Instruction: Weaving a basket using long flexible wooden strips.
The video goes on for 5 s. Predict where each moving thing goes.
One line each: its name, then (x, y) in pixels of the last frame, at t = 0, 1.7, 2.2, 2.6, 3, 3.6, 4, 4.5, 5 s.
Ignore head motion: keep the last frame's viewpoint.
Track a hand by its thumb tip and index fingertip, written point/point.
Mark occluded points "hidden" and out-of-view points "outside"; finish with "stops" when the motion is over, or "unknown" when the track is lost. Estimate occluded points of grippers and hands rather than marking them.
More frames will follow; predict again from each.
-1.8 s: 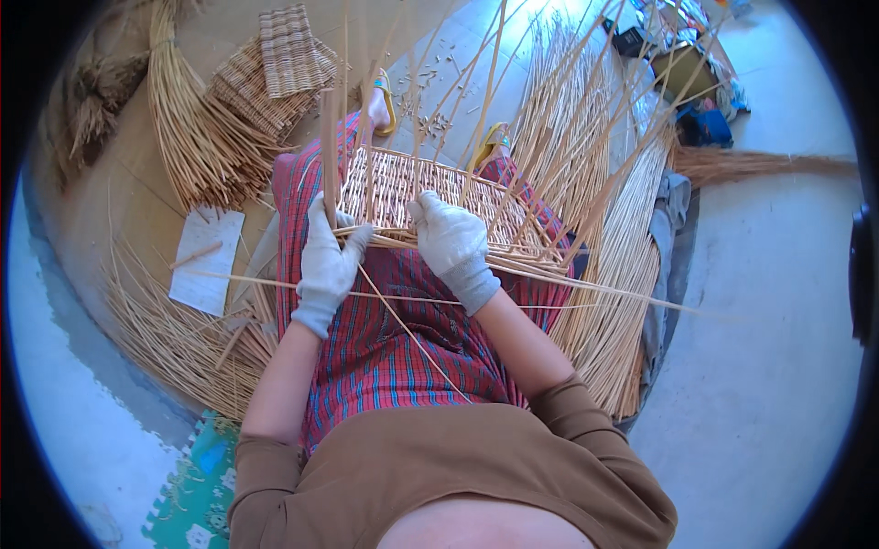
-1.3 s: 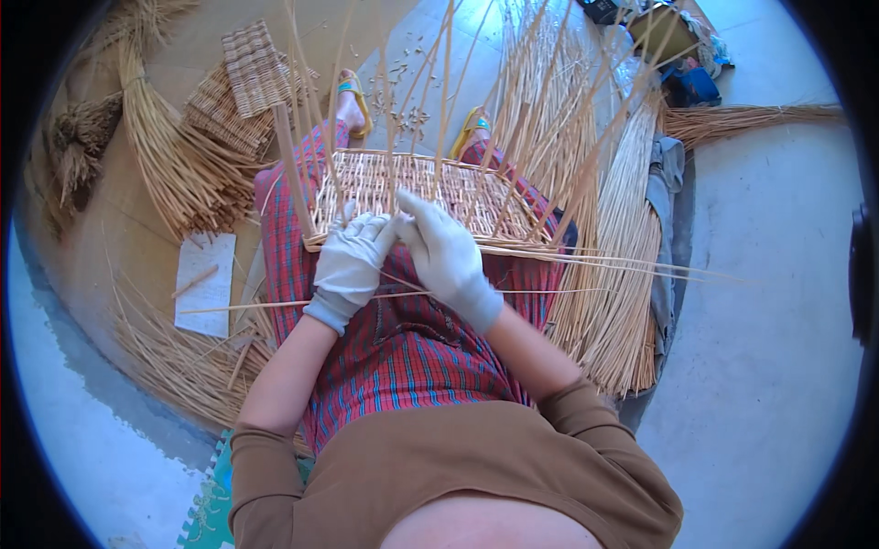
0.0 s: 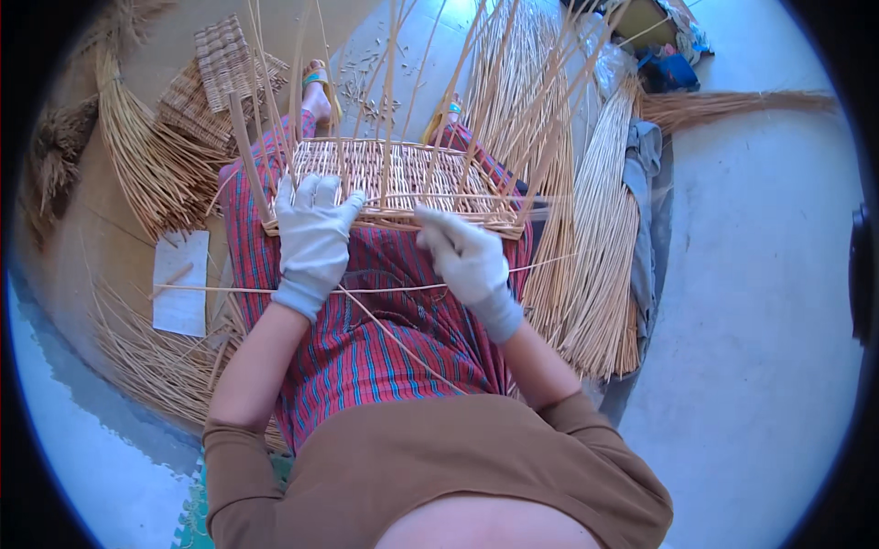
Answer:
partly woven wicker basket: (394, 185) (383, 190) (385, 198) (405, 188) (396, 188) (401, 190) (400, 188) (394, 190) (365, 197)
left hand: (344, 218)/(356, 196) (404, 225)/(419, 195) (403, 224)/(414, 206) (415, 226)/(425, 184) (430, 226)/(450, 202) (448, 237)/(449, 181) (433, 230)/(455, 195) (454, 223)/(455, 217) (455, 231)/(459, 214)
right hand: (435, 218)/(431, 193) (396, 114)/(385, 122) (406, 116)/(403, 111) (440, 129)/(451, 84) (484, 150)/(478, 131) (510, 149)/(538, 113) (509, 206)/(521, 176) (468, 81)/(444, 94) (458, 109)/(456, 98)

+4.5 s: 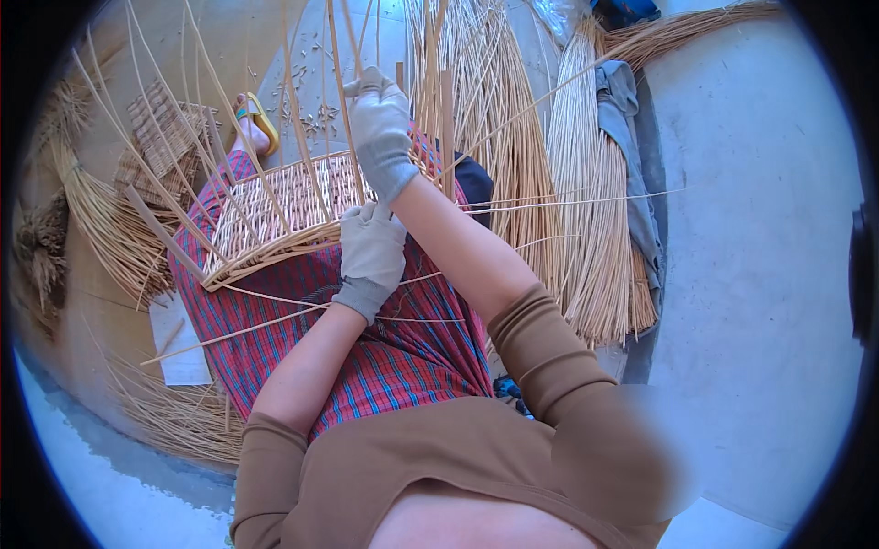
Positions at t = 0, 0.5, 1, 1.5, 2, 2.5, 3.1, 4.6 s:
partly woven wicker basket: (319, 209) (294, 224) (332, 200) (338, 194) (338, 193) (353, 170) (359, 167) (331, 204)
left hand: (396, 223)/(396, 216) (397, 231)/(397, 213) (396, 239)/(405, 183) (401, 218)/(418, 178) (429, 230)/(428, 188) (447, 204)/(449, 185) (453, 217)/(452, 191) (267, 291)/(260, 265)
right hand: (360, 71)/(342, 93) (365, 103)/(362, 91) (404, 115)/(400, 42) (426, 188)/(447, 134) (450, 225)/(468, 197) (468, 211)/(455, 192) (453, 178)/(433, 105) (369, 267)/(395, 234)

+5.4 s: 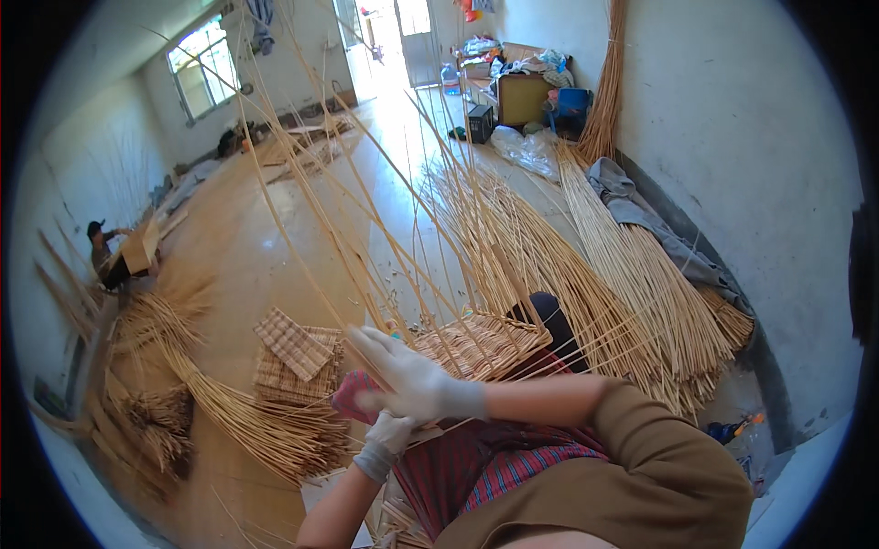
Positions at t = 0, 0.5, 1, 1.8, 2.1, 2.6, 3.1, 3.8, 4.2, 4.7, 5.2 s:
partly woven wicker basket: (474, 354) (460, 366) (455, 372) (452, 366) (449, 369) stops
right hand: (366, 388)/(367, 319) (414, 295)/(394, 274) (496, 393)/(486, 405) (374, 415)/(324, 406) (474, 379)/(451, 366) (441, 404)/(412, 381) (399, 354)/(384, 322) (472, 346)/(454, 331) (432, 378)/(417, 363) (431, 392)/(420, 385) (443, 413)/(439, 400)

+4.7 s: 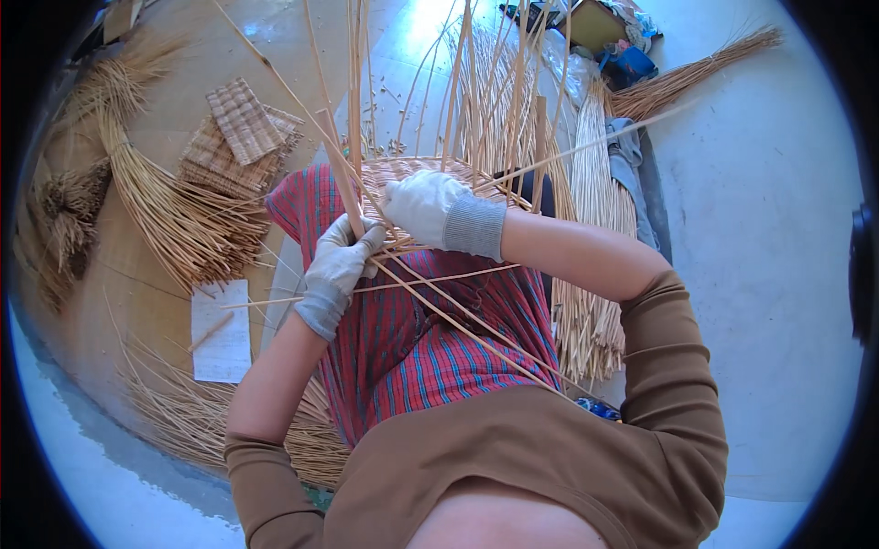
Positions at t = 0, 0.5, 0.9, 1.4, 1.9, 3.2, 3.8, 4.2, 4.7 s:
partly woven wicker basket: (437, 199) (433, 200) (438, 198) (431, 200) (434, 201) (433, 203) (422, 196) (407, 192) (435, 194)
left hand: (380, 227)/(377, 229) (379, 229)/(377, 226) (382, 233)/(378, 238) (391, 239)/(380, 236) (387, 228)/(375, 235) (363, 230)/(345, 210) (396, 238)/(398, 202) (397, 240)/(399, 212) (332, 222)/(316, 175)
right hand: (403, 216)/(392, 203) (409, 245)/(409, 228) (407, 276)/(421, 247) (424, 238)/(421, 229) (427, 212)/(448, 200) (433, 239)/(438, 190) (432, 134)/(407, 152) (406, 127)/(377, 151) (408, 140)/(396, 126)

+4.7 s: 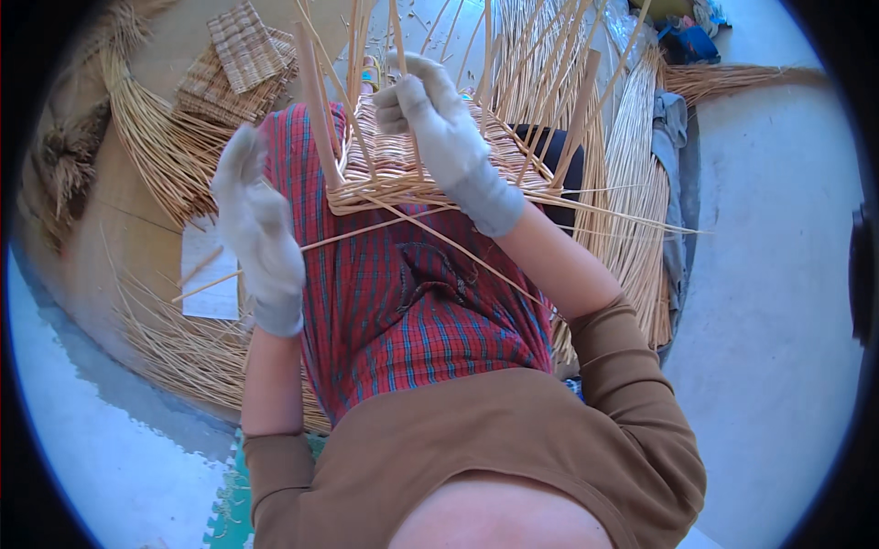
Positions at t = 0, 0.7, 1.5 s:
left hand: (285, 195)/(279, 128) (299, 136)/(324, 139) (406, 207)/(412, 174)
right hand: (402, 84)/(392, 65) (413, 208)/(413, 156) (521, 203)/(506, 192)

